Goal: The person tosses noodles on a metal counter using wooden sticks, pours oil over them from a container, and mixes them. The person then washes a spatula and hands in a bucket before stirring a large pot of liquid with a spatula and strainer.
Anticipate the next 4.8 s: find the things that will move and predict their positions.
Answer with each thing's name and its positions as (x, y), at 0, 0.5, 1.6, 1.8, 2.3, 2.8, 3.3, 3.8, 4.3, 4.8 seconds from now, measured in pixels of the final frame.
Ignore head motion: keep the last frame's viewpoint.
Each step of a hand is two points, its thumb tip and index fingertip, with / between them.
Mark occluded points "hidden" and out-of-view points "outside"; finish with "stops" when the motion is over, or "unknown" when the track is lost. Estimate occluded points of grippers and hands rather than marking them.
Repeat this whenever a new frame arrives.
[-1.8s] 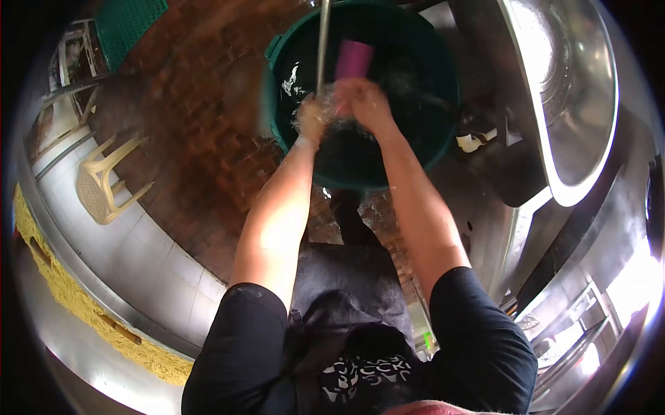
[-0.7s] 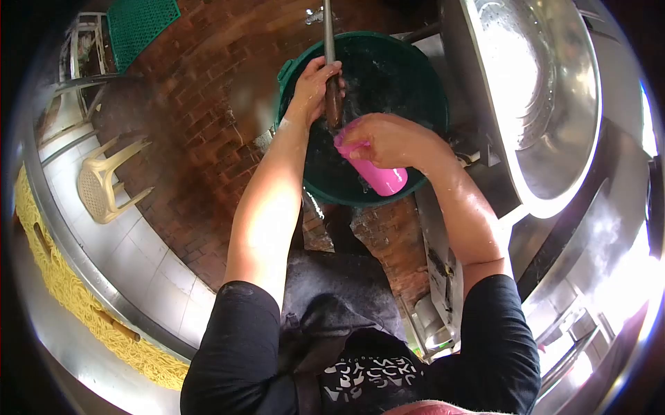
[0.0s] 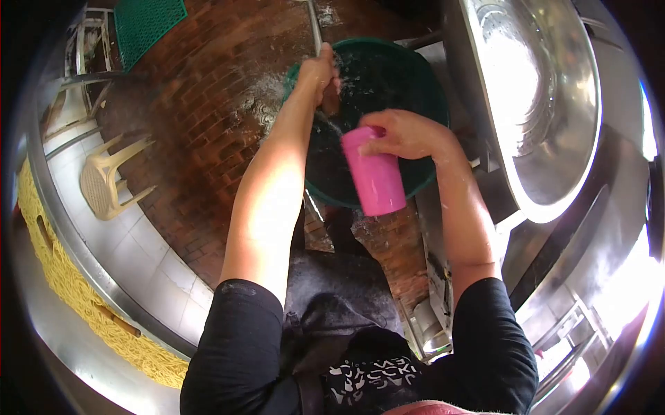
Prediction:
long metal spatula with wooden grip: (316, 29) (312, 40) (332, 39) (323, 36) (335, 53) (361, 52) (356, 44) (338, 43) (337, 31) (334, 41)
pink plastic cup: (374, 171) (363, 159) (382, 182) (395, 176) (387, 82) stops
left hand: (333, 48)/(334, 63) (318, 59)/(324, 71) (361, 73)/(346, 78) (345, 80)/(330, 83) (336, 89)/(323, 83) (336, 96)/(327, 85) (335, 84)/(323, 74) (343, 80)/(330, 80) (349, 61)/(334, 66) (341, 55)/(354, 70)
right hand: (361, 152)/(368, 141) (351, 147)/(353, 142) (351, 149)/(353, 139) (376, 148)/(378, 142) (369, 141)/(364, 145) (307, 126)/(298, 127) (303, 112)/(296, 108) (375, 109)/(363, 118) (270, 173)/(255, 166) (345, 112)/(355, 96)

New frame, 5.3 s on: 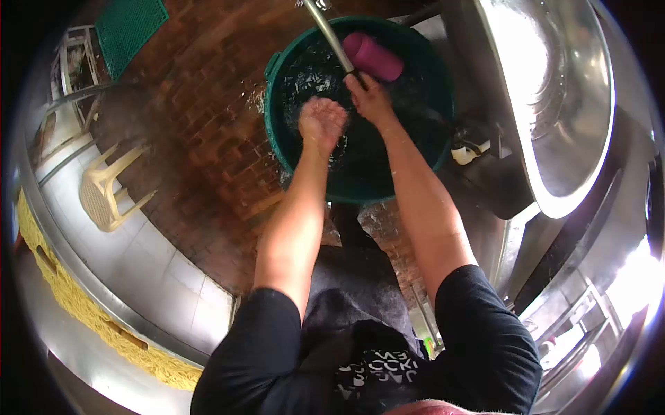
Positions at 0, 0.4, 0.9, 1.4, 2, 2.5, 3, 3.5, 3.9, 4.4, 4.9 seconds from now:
long metal spatula with wooden grip: (327, 31) (325, 26) (319, 29) (353, 35) (339, 34) (344, 36) (343, 66) (328, 135) (607, 364) (537, 380) (534, 357)
left hand: (313, 103)/(323, 98) (401, 133)/(400, 134) (381, 101)/(383, 95) (331, 110)/(338, 114) (473, 213)/(476, 205) (394, 122)/(389, 123) (323, 127)/(315, 130) (331, 127)/(346, 123) (569, 343)/(587, 287) (589, 271)/(592, 250) (532, 253)/(543, 233)
right hand: (346, 75)/(348, 83) (335, 70)/(340, 75) (341, 72)/(342, 73) (354, 84)/(359, 85) (343, 74)/(355, 62) (348, 87)/(357, 74) (374, 151)/(383, 137) (410, 247)/(421, 228) (534, 389)/(559, 372) (519, 404)/(523, 402) (517, 377)/(520, 373)

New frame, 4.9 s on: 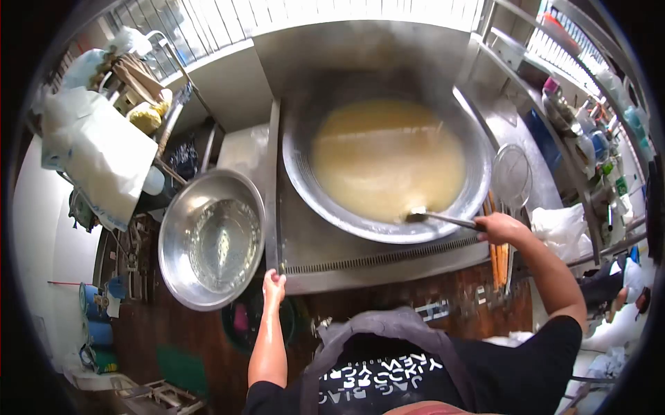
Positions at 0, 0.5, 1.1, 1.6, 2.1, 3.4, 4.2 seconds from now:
long metal spatula with wooden grip: (447, 219) (391, 158) (454, 201) (406, 218) (383, 141) (407, 184) (459, 173)
left hand: (284, 277)/(273, 270) (294, 282)/(282, 276) (307, 292)/(282, 278) stops
right hand: (483, 237)/(481, 229) (401, 169)/(403, 172) (500, 220)/(500, 211) (432, 236)/(431, 228) (395, 151)/(399, 155) (419, 196)/(418, 190) (498, 192)/(499, 184)

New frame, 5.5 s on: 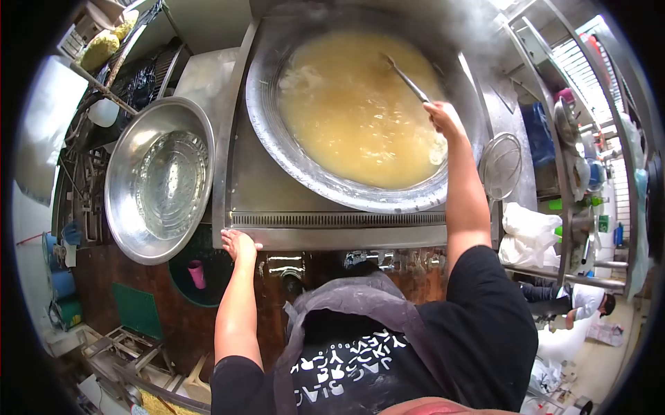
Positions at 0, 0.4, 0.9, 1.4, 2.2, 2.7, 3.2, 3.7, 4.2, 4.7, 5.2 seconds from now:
long metal spatula with wooden grip: (406, 80) (442, 126) (463, 192) (417, 127) (465, 124) (459, 208) (387, 158) (386, 75) (446, 149) (388, 200) (361, 109)
right hand: (424, 103)/(428, 112) (473, 178)/(470, 172) (500, 225)/(500, 212) (426, 145)/(426, 143) (500, 154)/(502, 153) (512, 239)/(512, 226) (396, 179)/(401, 176) (400, 90)/(402, 93) (498, 189)/(498, 180) (430, 240)/(432, 224) (367, 123)/(369, 121)

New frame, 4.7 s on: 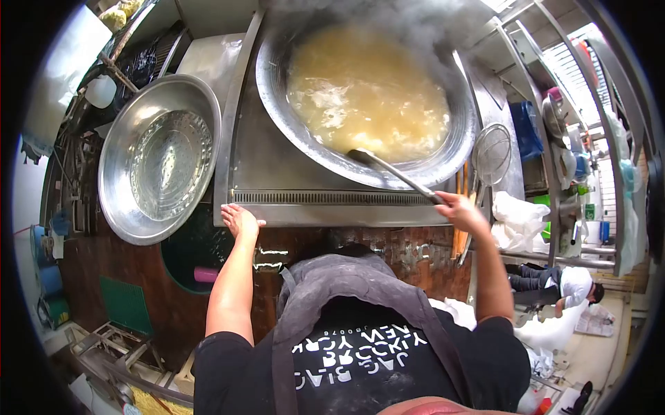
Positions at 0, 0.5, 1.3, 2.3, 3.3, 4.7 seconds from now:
long metal spatula with wooden grip: (396, 172) (367, 95) (439, 120) (351, 117) (403, 130) (476, 213)
pair of long wooden sticks: (461, 192) (461, 192) (461, 192) (461, 192) (461, 192) (471, 212)
left hand: (261, 224)/(227, 203) (261, 225)/(227, 203) (261, 225)/(228, 204) (260, 225)/(228, 202) (285, 223)/(257, 207) (458, 240)/(444, 224)
right hand: (437, 209)/(437, 195) (371, 106)/(372, 105) (487, 148)/(487, 141) (361, 136)/(363, 130) (413, 174)/(414, 178) (480, 241)/(477, 237)

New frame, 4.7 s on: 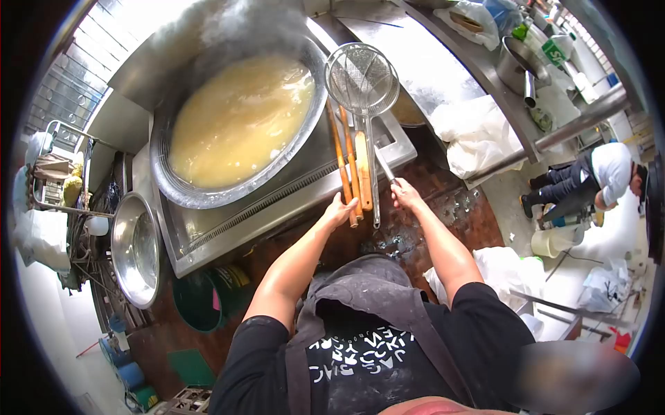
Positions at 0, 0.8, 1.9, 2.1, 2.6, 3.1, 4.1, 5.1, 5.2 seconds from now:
long metal spatula with wooden grip: (378, 156) (382, 142) (382, 142) (382, 142) (382, 142) (382, 142) hidden hidden hidden
mesh strainer with wooden handle: (359, 124) (359, 124) (236, 110) (220, 130) (201, 166) (170, 210) (283, 64) (220, 155) (218, 166)
pair of long wooden sticks: (346, 164) (351, 153) (352, 157) (352, 157) (357, 147) (368, 143) stops
left hand: (356, 201)/(339, 192) (373, 183)/(364, 188) (295, 176)/(282, 179) (281, 207)/(270, 211) (247, 242)/(240, 245) (203, 280)/(196, 276) (191, 276)/(192, 275) (195, 291)/(196, 287) (194, 296)/(195, 292)
right hand: (390, 186)/(389, 182) (395, 179)/(388, 180) (381, 186)/(387, 182) (382, 188)/(391, 177) (365, 194)/(366, 183) (261, 245)/(272, 227) (278, 84)/(283, 81) (226, 186)/(230, 185) (222, 197)/(226, 198)

